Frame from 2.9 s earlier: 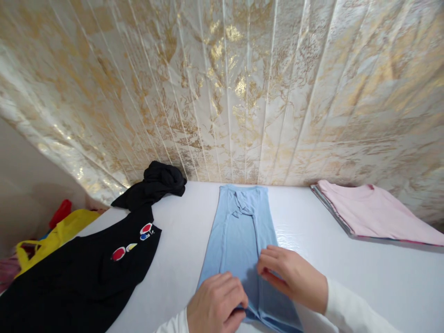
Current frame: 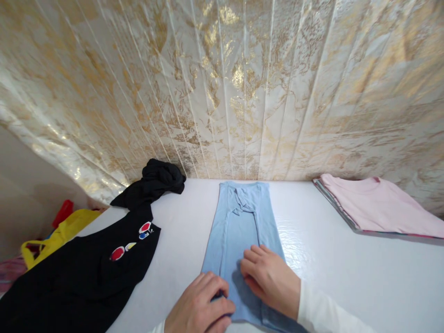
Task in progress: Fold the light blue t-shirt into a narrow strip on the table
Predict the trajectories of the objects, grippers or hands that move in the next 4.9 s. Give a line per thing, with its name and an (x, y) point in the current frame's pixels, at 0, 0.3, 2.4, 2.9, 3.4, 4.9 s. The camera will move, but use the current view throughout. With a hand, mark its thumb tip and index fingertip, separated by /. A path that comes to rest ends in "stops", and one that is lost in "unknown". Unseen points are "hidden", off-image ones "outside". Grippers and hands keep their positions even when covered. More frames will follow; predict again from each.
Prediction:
light blue t-shirt: (243, 242) (239, 239) (246, 236) (245, 231) stops
left hand: (233, 319)/(233, 316) (240, 315)/(248, 313) unknown
right hand: (254, 279)/(249, 279) (255, 258)/(241, 258) (242, 182)/(243, 180) (255, 220)/(250, 209) (254, 211)/(249, 212) (249, 199)/(252, 186)

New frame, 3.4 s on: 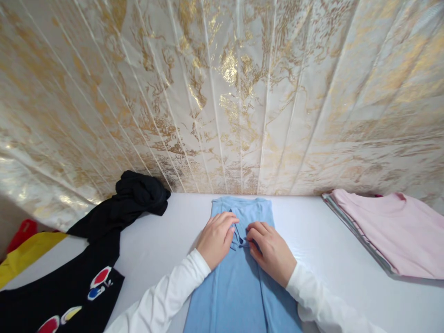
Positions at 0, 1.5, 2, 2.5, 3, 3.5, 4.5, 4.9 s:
light blue t-shirt: (241, 271) (240, 267) (242, 261) (240, 265) (241, 264) (239, 267) (238, 269) (242, 266)
left hand: (233, 229)/(241, 224) (228, 214)/(233, 210) (217, 199)/(216, 198) (223, 210)/(227, 208) (230, 222)/(246, 214) (237, 221)/(244, 218) (230, 219)/(240, 220) (248, 235)/(251, 217)
right hand: (254, 244)/(248, 246) (247, 223)/(250, 204) (230, 230)/(230, 209) (232, 224)/(231, 208) (254, 246)/(244, 232) (249, 246)/(244, 249) (250, 252)/(239, 253) (257, 227)/(255, 211)

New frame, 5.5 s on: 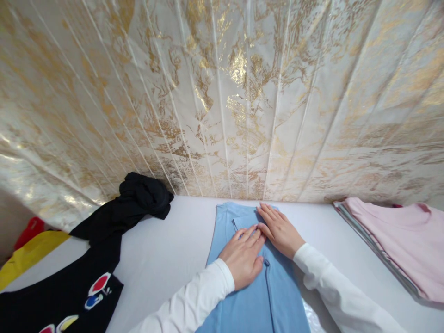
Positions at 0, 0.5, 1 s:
left hand: (266, 259)/(269, 237) (251, 250)/(247, 228) (253, 251)/(246, 226)
right hand: (259, 223)/(256, 209) (217, 206)/(219, 202) (218, 205)/(215, 206)

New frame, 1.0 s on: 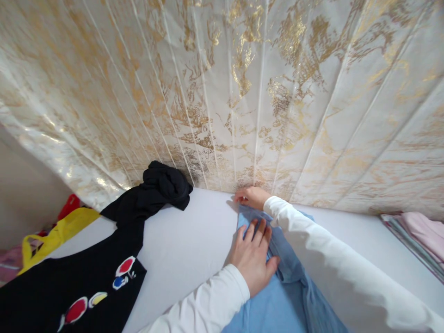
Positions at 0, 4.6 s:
light blue t-shirt: (274, 289) outside
right hand: (239, 203)/(236, 203) (237, 318)/(231, 265)

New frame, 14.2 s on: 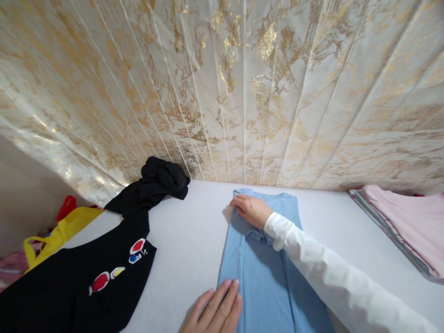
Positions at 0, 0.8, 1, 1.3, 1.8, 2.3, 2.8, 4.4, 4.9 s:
light blue t-shirt: (265, 264) (267, 268) (270, 272) (270, 280) (274, 284) stops
left hand: (234, 323)/(242, 295) (239, 314)/(246, 274) (236, 311)/(246, 274) (251, 317)/(247, 269) outside outside outside outside outside
right hand: (239, 209)/(232, 208) (236, 219)/(234, 200) (237, 229)/(236, 207) (243, 229)/(240, 207) (287, 258)/(279, 232) (289, 254)/(281, 232) (293, 258)/(283, 236) unknown

